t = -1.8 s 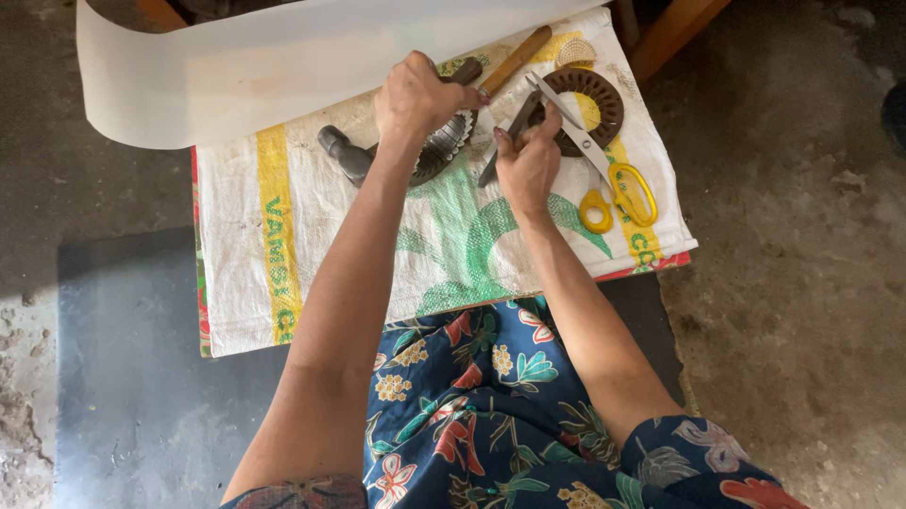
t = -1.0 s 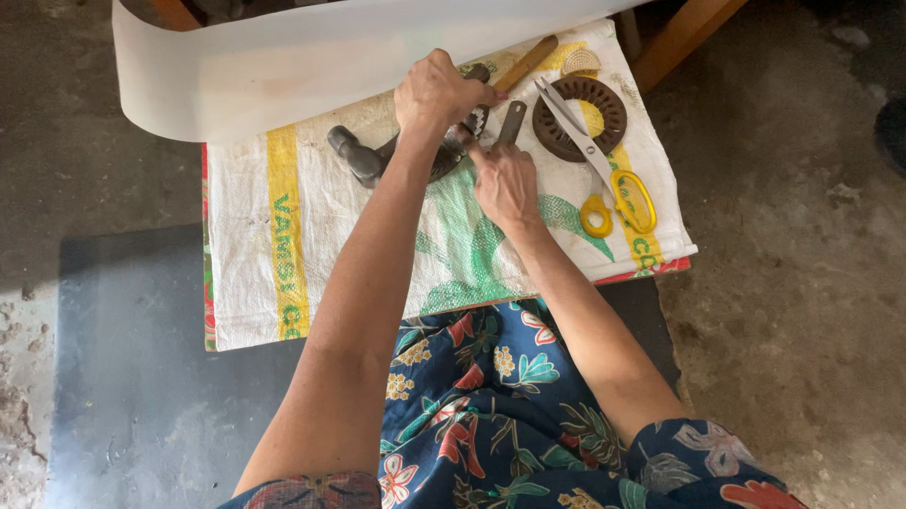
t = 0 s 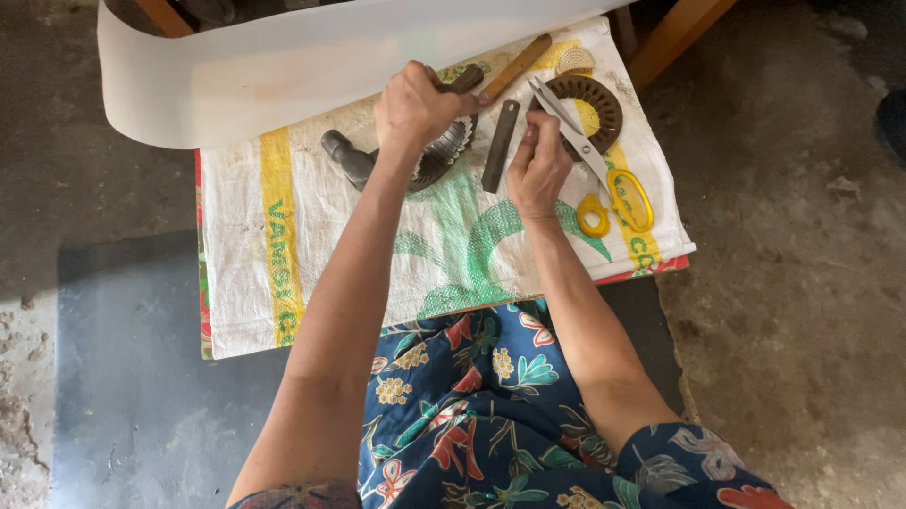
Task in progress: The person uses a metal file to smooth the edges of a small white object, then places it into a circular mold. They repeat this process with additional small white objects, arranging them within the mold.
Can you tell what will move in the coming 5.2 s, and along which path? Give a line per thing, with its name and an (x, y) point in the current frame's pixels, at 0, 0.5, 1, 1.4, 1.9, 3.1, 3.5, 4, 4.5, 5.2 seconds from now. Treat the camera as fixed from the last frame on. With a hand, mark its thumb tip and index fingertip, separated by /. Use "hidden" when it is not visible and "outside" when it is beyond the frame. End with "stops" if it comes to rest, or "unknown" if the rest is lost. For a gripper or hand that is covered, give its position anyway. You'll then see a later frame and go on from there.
left hand: (482, 106)/(437, 103) (476, 112)/(441, 97) (472, 103)/(436, 68) (448, 69)/(427, 88) (444, 142)/(438, 129) (471, 180)/(468, 180) (471, 176)/(468, 179) (464, 180)/(463, 186) stops
right hand: (527, 131)/(521, 121) (518, 153)/(523, 132) (512, 153)/(517, 150) (509, 155)/(518, 147) (516, 164)/(519, 153) (481, 189)/(481, 186) (539, 151)/(538, 140) (505, 183)/(506, 165) (521, 170)/(528, 163) (506, 179)/(508, 164)

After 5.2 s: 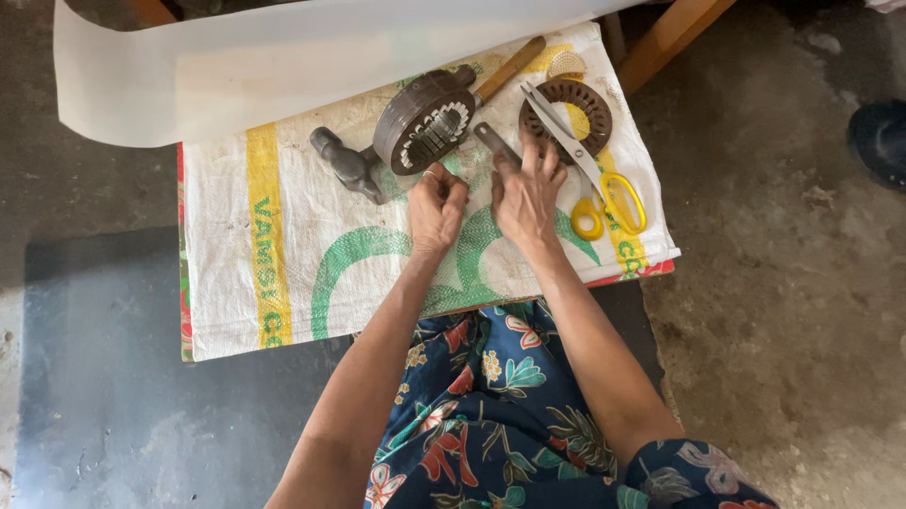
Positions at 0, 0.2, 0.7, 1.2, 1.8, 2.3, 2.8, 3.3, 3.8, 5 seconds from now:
flat dark metal file: (503, 151) (498, 159) (497, 164) (520, 154) (518, 155) (535, 152) stops
small white plastic piece: hidden hidden hidden hidden hidden hidden (489, 153) (464, 184) (490, 157) (471, 176)
left hand: (457, 185)/(457, 190) (457, 183)/(455, 191) (454, 185)/(452, 192) (457, 188)/(455, 194) (458, 188)/(454, 191) (457, 189)/(455, 193) (460, 178)/(453, 182) (454, 175)/(446, 160) (445, 177)/(442, 161) (459, 181)/(446, 139)
right hand: (497, 178)/(500, 163) (492, 190)/(486, 170) (505, 183)/(520, 164) (534, 172)/(534, 169) (535, 157)/(543, 142) (482, 137)/(496, 126) (484, 171)/(492, 167) (511, 157)/(511, 154) (495, 171)/(503, 167) (474, 170)/(477, 169)

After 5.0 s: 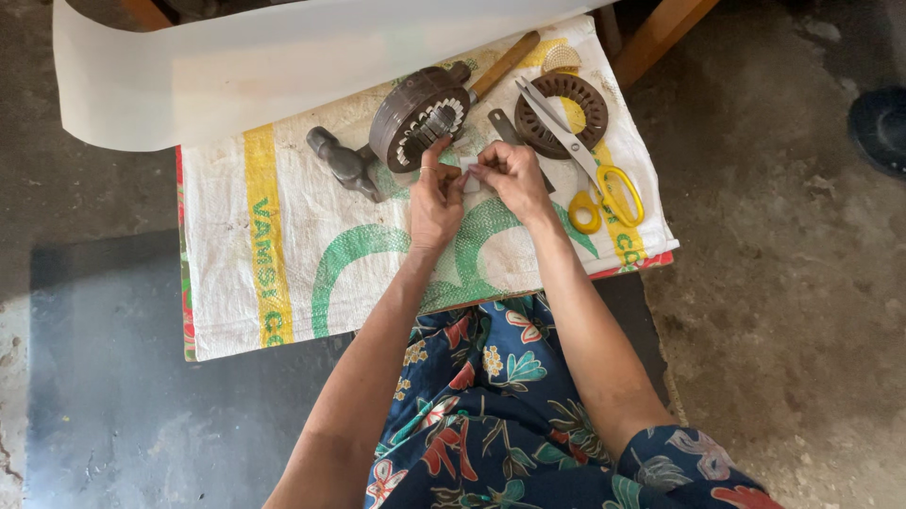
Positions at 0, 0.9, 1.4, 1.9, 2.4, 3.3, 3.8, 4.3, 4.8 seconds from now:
large translucent white plastic sheet: (304, 58) (304, 58) (304, 58) (304, 58) (304, 58) (336, 51) (434, 32) (444, 31) (410, 21)
left hand: (458, 179)/(444, 137) (464, 179)/(463, 166) (453, 175)/(456, 163) (360, 126)/(361, 120) (344, 131)/(312, 96) (412, 41)/(397, 31) (554, 65)/(540, 62) (514, 72)/(479, 61) (395, 50)/(387, 43)
right hand: (473, 168)/(476, 167) (476, 166)/(478, 162) (476, 163)/(481, 164) (474, 166)/(477, 164) (459, 170)/(465, 172) (433, 181)/(435, 181) (425, 183)/(426, 169) (438, 182)/(425, 159) (436, 180)/(436, 176)

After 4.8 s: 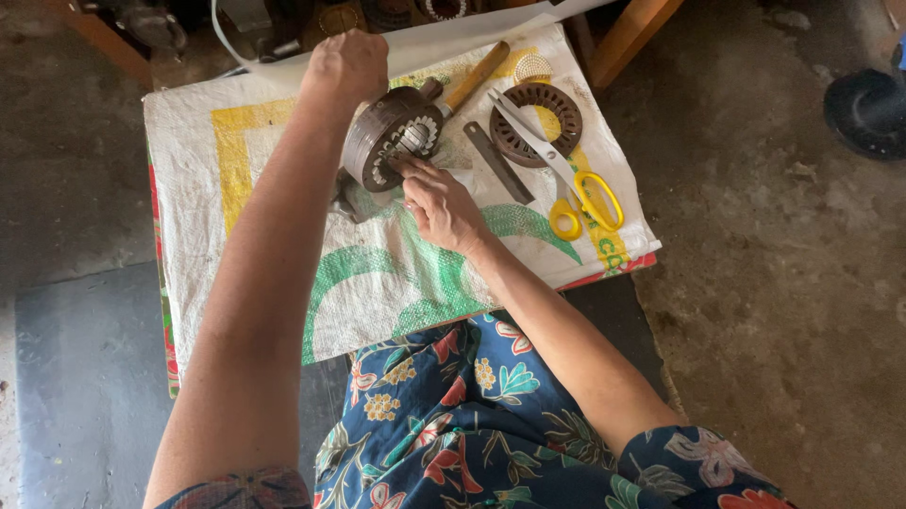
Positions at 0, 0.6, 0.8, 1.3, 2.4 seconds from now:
large translucent white plastic sheet: (375, 49) (350, 57) (350, 61) (450, 54) (523, 89)
small white plastic piece: hidden hidden hidden (421, 168) (465, 192)
left hand: (366, 76)/(359, 71) (208, 96)/(170, 76) (204, 85)/(186, 84) (350, 85)/(362, 82) (438, 191)/(448, 195)
right hand: (413, 200)/(413, 196) (411, 200)/(414, 198) (411, 199)/(413, 195) (431, 173)/(432, 179) (472, 199)/(472, 195)

